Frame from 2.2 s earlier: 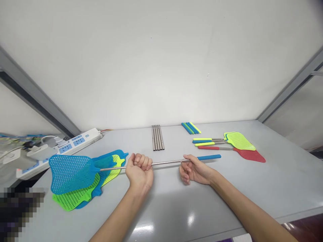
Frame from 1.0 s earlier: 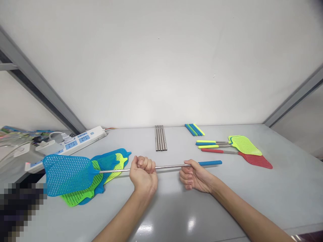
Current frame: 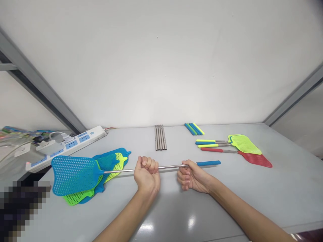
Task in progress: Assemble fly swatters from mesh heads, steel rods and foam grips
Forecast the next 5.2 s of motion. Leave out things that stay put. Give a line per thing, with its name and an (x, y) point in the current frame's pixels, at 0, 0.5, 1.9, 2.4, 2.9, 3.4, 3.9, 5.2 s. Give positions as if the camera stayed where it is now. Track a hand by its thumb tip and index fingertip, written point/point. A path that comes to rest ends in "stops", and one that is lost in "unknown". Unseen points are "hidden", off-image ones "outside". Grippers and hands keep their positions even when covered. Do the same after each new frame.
blue fly swatter with steel rod and blue grip: (124, 171) (126, 172) (138, 166) (139, 160) (148, 154) (144, 158) (142, 169) (145, 181)
left hand: (142, 156)/(144, 166) (144, 157)/(146, 167) (157, 154)/(159, 157) (155, 149)/(152, 155) (146, 147)/(149, 150) (156, 148)/(160, 152) (176, 156)/(177, 167) (180, 162)/(175, 178)
right hand: (182, 162)/(190, 173) (181, 163)/(189, 175) (188, 154)/(191, 167) (184, 156)/(192, 165) (195, 146)/(201, 158) (194, 146)/(199, 159) (193, 147)/(195, 160) (195, 148)/(198, 162)

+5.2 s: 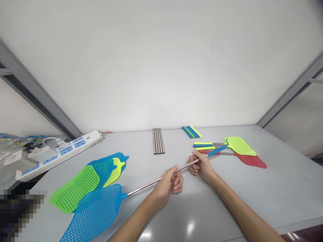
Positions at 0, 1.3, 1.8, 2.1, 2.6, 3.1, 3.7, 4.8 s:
blue fly swatter with steel rod and blue grip: (144, 187) (144, 186) (144, 188) (144, 186) (144, 184) (147, 194) (146, 193) (153, 189)
right hand: (193, 151)/(196, 166) (188, 158)/(195, 175) (189, 155)/(195, 168) (190, 153)/(193, 165) (206, 144)/(208, 152) (204, 148)/(210, 155) (202, 152)/(207, 160) (204, 147)/(208, 154)

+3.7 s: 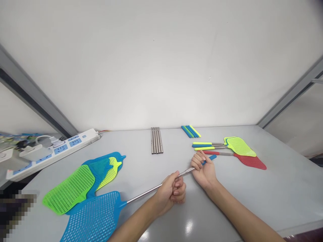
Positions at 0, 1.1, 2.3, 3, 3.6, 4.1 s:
blue fly swatter with steel rod and blue grip: (143, 194) (149, 191) (149, 190) (148, 189) (148, 191) (145, 192)
left hand: (181, 172)/(177, 186) (174, 164)/(178, 182) (177, 167)/(181, 181) (176, 166)/(180, 180) (178, 168)/(178, 183) (179, 169)/(176, 184)
right hand: (201, 152)/(206, 161) (203, 148)/(207, 154) (213, 146)/(215, 146) (220, 143)/(214, 140) (216, 142)/(216, 147) (212, 149)/(217, 157)

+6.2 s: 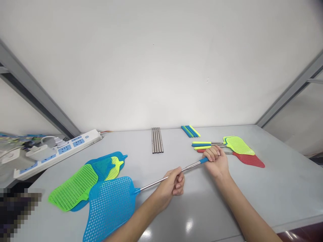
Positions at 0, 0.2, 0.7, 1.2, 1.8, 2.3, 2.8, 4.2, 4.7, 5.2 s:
blue fly swatter with steel rod and blue grip: (151, 185) (149, 184) (148, 186) (149, 185) (155, 178) (152, 172) (147, 187) (145, 179) (145, 180) (147, 181)
left hand: (181, 167)/(179, 180) (180, 167)/(178, 179) (180, 168)/(177, 180) (180, 167)/(178, 180) (183, 169)/(187, 188) (181, 171)/(186, 161) (179, 175)/(178, 181) (177, 169)/(176, 177) (177, 171)/(174, 178) (179, 172)/(177, 179)
right hand: (215, 146)/(219, 155) (214, 148)/(218, 157) (211, 151)/(214, 160) (212, 149)/(216, 158) (217, 148)/(221, 156) (219, 148)/(222, 156) (215, 149)/(218, 158) stops

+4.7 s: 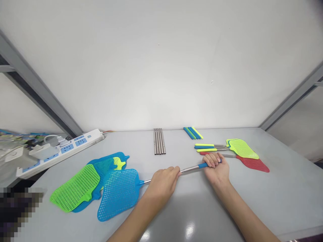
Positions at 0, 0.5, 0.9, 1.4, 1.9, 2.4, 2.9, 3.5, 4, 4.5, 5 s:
blue fly swatter with steel rod and blue grip: (148, 182) (150, 183) (151, 185) (153, 183) (155, 171) (156, 172) (154, 175) (154, 174) (153, 175) (154, 176) (153, 178)
left hand: (180, 173)/(177, 180) (182, 174)/(180, 182) (182, 176)/(181, 182) (185, 175)/(184, 180) (179, 169)/(175, 173) (177, 170)/(174, 176) (176, 171)/(173, 177) (176, 172)/(174, 171) (178, 169)/(173, 172) (178, 172)/(175, 178) (178, 172)/(174, 179)
right hand: (218, 153)/(220, 162) (219, 154)/(221, 163) (218, 155)/(220, 164) (221, 153)/(223, 162) (223, 153)/(225, 160) (225, 153)/(227, 160) (221, 154)/(224, 161) (221, 154)/(223, 161) (219, 154)/(222, 162) stops

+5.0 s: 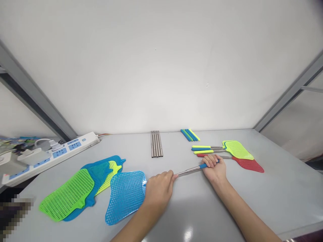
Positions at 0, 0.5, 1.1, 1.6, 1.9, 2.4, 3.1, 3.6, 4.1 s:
right hand: (215, 155)/(218, 162) (215, 155)/(217, 162) (211, 155)/(214, 162) (208, 154)/(211, 161) (207, 154)/(210, 160) (205, 154)/(209, 162) (206, 155)/(208, 164) (205, 155)/(208, 162) (205, 155)/(206, 162)

